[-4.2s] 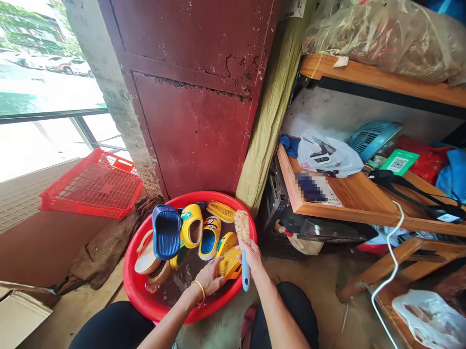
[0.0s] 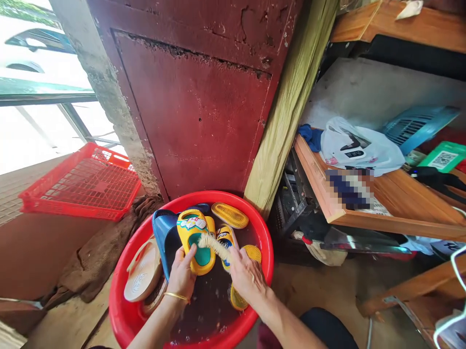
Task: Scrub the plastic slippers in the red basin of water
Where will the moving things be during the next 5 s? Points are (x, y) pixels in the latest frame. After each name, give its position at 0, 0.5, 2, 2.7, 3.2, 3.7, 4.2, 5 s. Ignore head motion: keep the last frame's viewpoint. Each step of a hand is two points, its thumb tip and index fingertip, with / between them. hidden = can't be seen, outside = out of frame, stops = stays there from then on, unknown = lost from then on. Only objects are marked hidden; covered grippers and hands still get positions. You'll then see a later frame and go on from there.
scrub brush with blue handle: (222, 252) (242, 256) (254, 248) (252, 240) (248, 250) (243, 268) (246, 265) (259, 248)
yellow slipper with green insole: (197, 240) hidden (201, 259) stops
yellow clog with fleece lining: (240, 289) (240, 289) hidden (224, 244) (229, 263) (233, 264) (242, 290) (232, 266)
right hand: (232, 266)/(227, 252) (245, 258)/(241, 258) (251, 244)/(247, 238) (253, 242)/(250, 237) (248, 255)/(248, 255) (248, 264)/(246, 260) (248, 264)/(247, 260) (257, 244)/(255, 245)

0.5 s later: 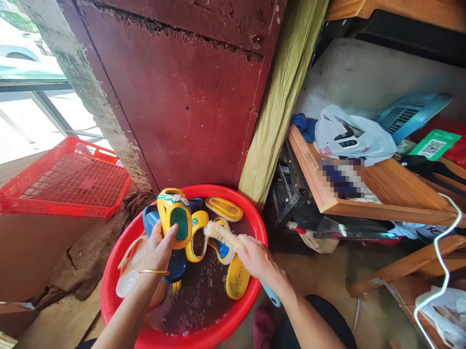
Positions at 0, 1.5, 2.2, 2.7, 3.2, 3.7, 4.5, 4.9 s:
scrub brush with blue handle: (237, 248) (248, 239) (246, 232) (242, 242) (238, 259) (241, 256) (253, 240) (230, 244)
yellow clog with fleece lining: (237, 276) hidden (218, 237) (224, 255) (228, 256) (237, 280) (227, 258) (219, 252)
right hand: (239, 250)/(235, 250) (245, 235)/(241, 230) (247, 234)/(243, 229) (243, 247)/(242, 246) (242, 255)/(241, 252) (243, 255)/(242, 252) (251, 235)/(250, 237) (233, 249)/(232, 248)

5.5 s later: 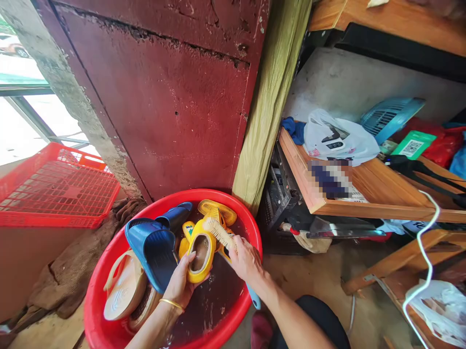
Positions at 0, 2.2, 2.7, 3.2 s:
scrub brush with blue handle: (232, 250) (223, 290) (226, 288) (226, 268)
left hand: (199, 254)/(200, 250) (188, 252)/(196, 253) (196, 246)/(198, 248) (200, 248)/(201, 248)
right hand: (232, 248)/(230, 247) (204, 272)/(205, 276) (228, 288)/(221, 284) (231, 270)/(220, 255)

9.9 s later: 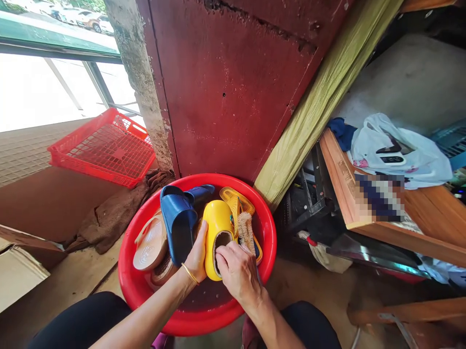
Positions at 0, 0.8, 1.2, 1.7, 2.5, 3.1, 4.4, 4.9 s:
yellow clog with fleece lining: (218, 238) (196, 227) (194, 234) (201, 231) (203, 229) (182, 224) (200, 232) (193, 229)
left hand: (209, 223)/(229, 231) (181, 214)/(205, 211) (178, 218)/(206, 215) (186, 220)/(207, 216) (186, 231)/(200, 232) (156, 215)/(185, 210) (191, 237)/(188, 236) (173, 226)/(187, 220)
right hand: (221, 254)/(215, 260) (230, 281)/(222, 284) (223, 276)/(213, 273) (211, 276)/(203, 256) (204, 270)/(205, 268) (212, 267)/(212, 260) (198, 267)/(206, 263) (207, 270)/(202, 268)

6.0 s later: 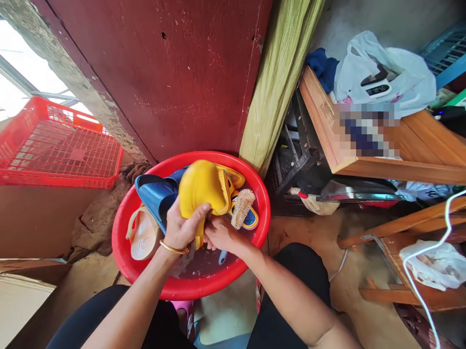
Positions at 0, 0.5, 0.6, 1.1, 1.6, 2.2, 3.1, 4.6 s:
scrub brush with blue handle: (238, 216) (238, 216) (235, 214) (252, 189) (241, 196) (238, 185) (224, 178) hidden
yellow clog with fleece lining: (203, 191) (176, 187) (176, 193) (194, 197) (200, 199) (202, 197) hidden hidden
yellow slipper with blue insole: (248, 217) (248, 217) (248, 217) (248, 217) (248, 217) (232, 228) (200, 205) (191, 211)
blue plastic slipper: (157, 199) (180, 226) (179, 229) (167, 194) (176, 196) stops
left hand: (207, 204)/(199, 197) (174, 184)/(148, 170) (174, 186)/(162, 174) (196, 204)/(189, 190) (204, 209)/(197, 205) (212, 204)/(212, 193) (205, 211)/(203, 190) (195, 198)/(199, 194)
right hand: (202, 223)/(198, 230) (226, 244)/(225, 239) (224, 234)/(228, 235) (250, 205)/(244, 197) (241, 216)/(236, 208) (232, 212)/(230, 205) (223, 202)/(220, 191) unknown

